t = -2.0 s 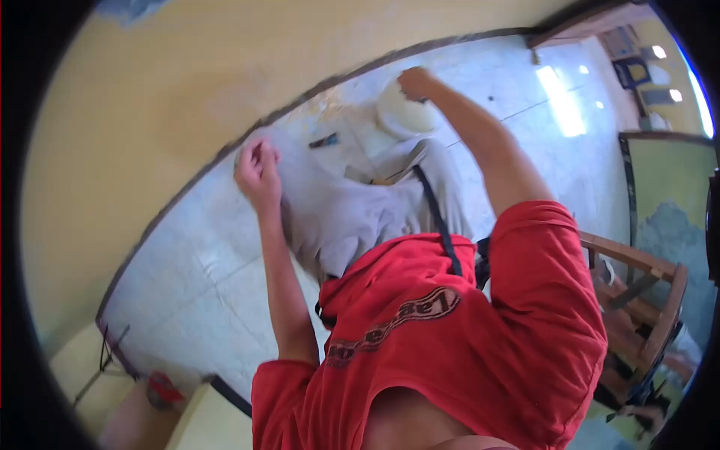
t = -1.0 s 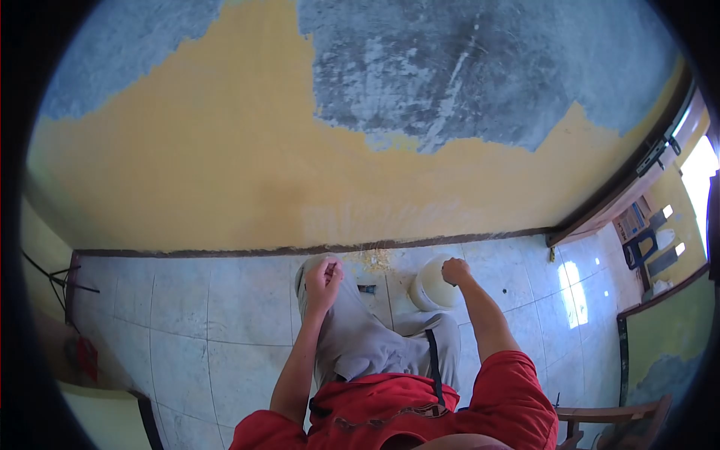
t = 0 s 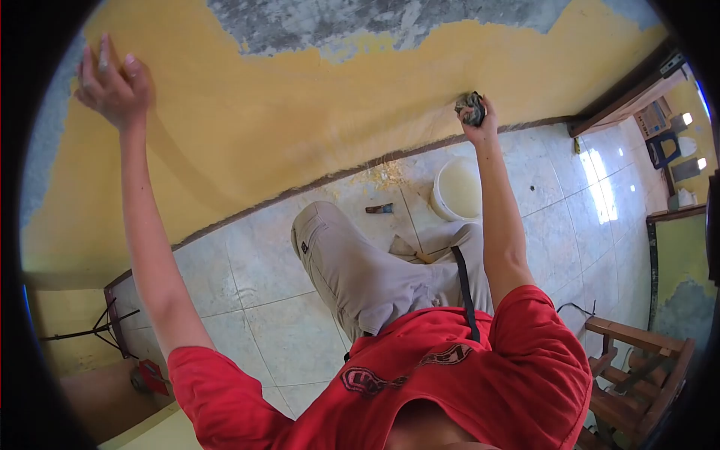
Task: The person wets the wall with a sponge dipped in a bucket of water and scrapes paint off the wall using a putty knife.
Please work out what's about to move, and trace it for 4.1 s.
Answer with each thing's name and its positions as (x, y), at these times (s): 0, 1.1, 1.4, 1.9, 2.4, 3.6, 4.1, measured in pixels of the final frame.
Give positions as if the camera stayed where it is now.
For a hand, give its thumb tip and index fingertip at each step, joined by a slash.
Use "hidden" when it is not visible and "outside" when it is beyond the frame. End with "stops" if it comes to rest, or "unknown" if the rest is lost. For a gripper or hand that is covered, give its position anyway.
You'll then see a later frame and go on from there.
dark patterned sponge rag: (470, 109) (438, 17) (400, 21) (289, 65) (275, 33) (288, 78) (335, 56)
left hand: (132, 48)/(117, 30) (133, 43)/(110, 23) (139, 44)/(118, 26) (149, 44)/(128, 22) (141, 41)/(124, 18) (124, 52)/(115, 29) (120, 56)/(112, 31)
right hand: (484, 95)/(476, 94) (436, 15)/(449, 13) (391, 27)/(393, 23) (311, 74)/(310, 77) (296, 54)/(291, 58) (299, 99)/(298, 103) (335, 83)/(322, 86)

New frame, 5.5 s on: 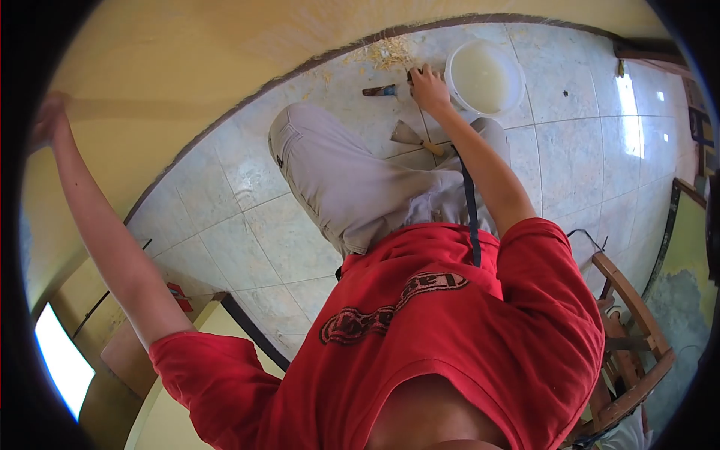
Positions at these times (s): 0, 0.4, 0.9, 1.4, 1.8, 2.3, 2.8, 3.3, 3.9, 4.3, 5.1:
dark patterned sponge rag: (413, 80) (430, 96) stops
wide putty knife with wooden handle: (415, 138) (409, 135) (361, 41) outside outside outside outside outside outside outside outside
right hand: (410, 86)/(412, 78) (418, 137)/(418, 137) (381, 45)/(393, 51) outside outside outside outside outside outside outside outside

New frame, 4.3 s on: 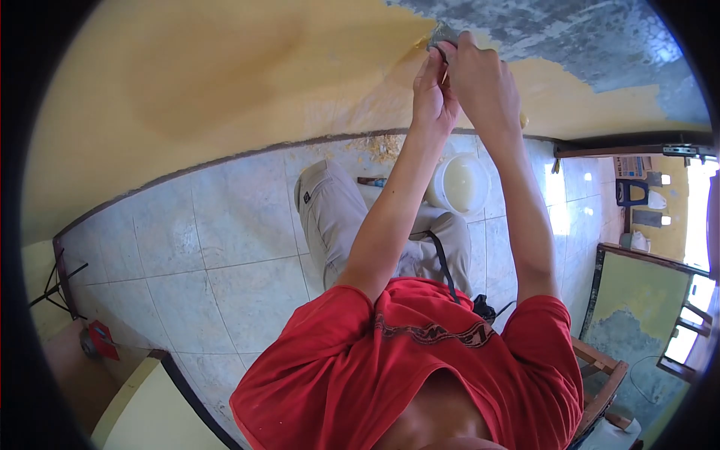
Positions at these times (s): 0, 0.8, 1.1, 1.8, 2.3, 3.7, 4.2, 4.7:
wide putty knife with wooden handle: (447, 42) (444, 42) (443, 38) (442, 41) (436, 39) (394, 228) (415, 201) (405, 203)
left hand: (424, 52)/(444, 46) (418, 47)/(430, 46) (433, 48)/(448, 45) (411, 46)/(425, 44) (400, 42)/(416, 39) (280, 308)/(282, 298) (302, 136)/(336, 116) (294, 144)/(313, 123)
right hand: (446, 46)/(469, 58) (438, 43)/(458, 54) (441, 43)/(467, 56) (433, 40)/(453, 53) (425, 37)/(444, 52) (387, 217)/(387, 230) (419, 192)/(406, 201) (412, 197)/(396, 207)

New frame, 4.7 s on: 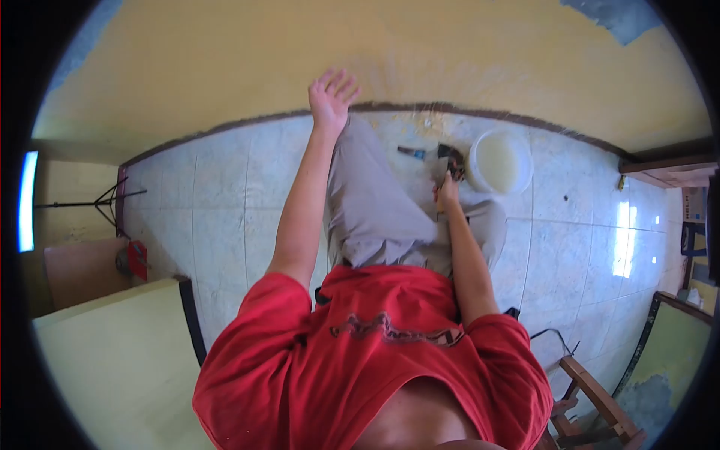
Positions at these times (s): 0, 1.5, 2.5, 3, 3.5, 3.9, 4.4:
wide putty knife with wooden handle: (441, 177) (433, 186) (511, 303) (484, 327) (509, 341) (515, 347) (508, 346)
left hand: (313, 80)/(334, 68) (400, 110)/(392, 107) (327, 293)/(335, 292) (358, 305)/(358, 305) (444, 239)/(454, 235) (421, 359)/(428, 356) (416, 368)/(418, 370)
right hand: (448, 171)/(431, 180) (433, 181)/(430, 193) (495, 306)/(497, 315) (472, 332)/(470, 338) (491, 342)/(495, 344) (501, 342)/(501, 349) (493, 341)/(493, 347)

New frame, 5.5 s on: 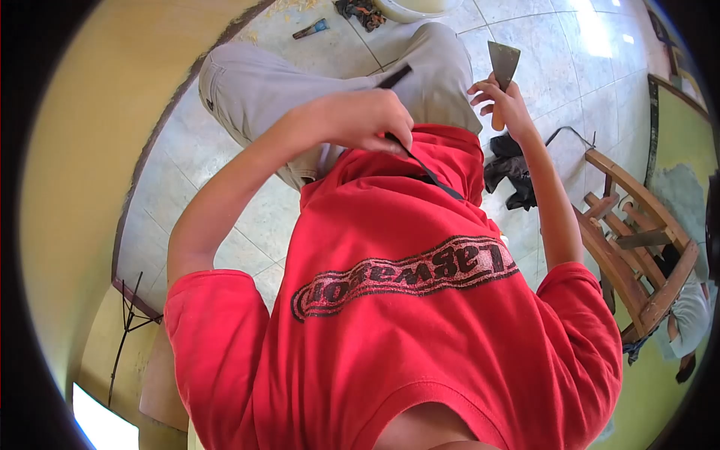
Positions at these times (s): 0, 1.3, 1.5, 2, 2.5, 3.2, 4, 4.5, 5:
wide putty knife with wooden handle: (502, 77) (470, 95) (476, 88) outside hidden hidden hidden hidden hidden
left hand: (393, 156)/(406, 154) (381, 120)/(399, 117) (389, 117)/(394, 117) (372, 134)/(381, 117) (250, 54)/(248, 49) (241, 59)/(242, 53) unknown
right hand: (482, 83)/(490, 91) (457, 81)/(450, 86) (452, 84)/(441, 89) outside unknown

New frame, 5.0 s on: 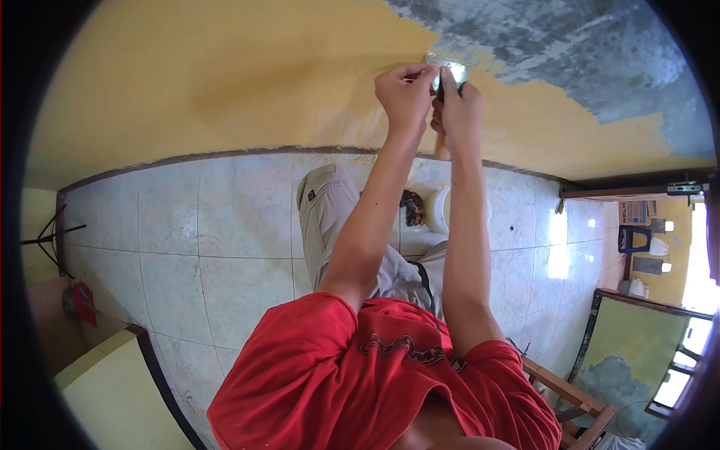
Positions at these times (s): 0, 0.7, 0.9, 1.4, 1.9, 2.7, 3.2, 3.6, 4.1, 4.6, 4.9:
wide putty knife with wooden handle: (446, 83) (445, 123) (454, 68) (408, 235) (446, 179) (455, 50) (454, 50) (452, 50) (453, 49) (443, 44) (438, 51)
left hand: (436, 64)/(433, 67) (355, 139)/(359, 146) (290, 208)/(295, 205) (279, 235)/(283, 232) (355, 178)/(352, 173) (432, 56)/(451, 54) (428, 54)/(447, 53) (429, 55)/(441, 58) (429, 51)/(441, 57) (422, 48)/(435, 51) (409, 46)/(415, 52)
right hand: (447, 72)/(441, 91) (446, 116)/(437, 121) (454, 69)/(444, 71) (405, 226)/(402, 231) (445, 172)/(439, 181) (465, 57)/(478, 68) (456, 52)/(479, 69) (450, 54)/(473, 72) (446, 55)/(467, 73) (440, 46)/(469, 61) (427, 49)/(445, 67)

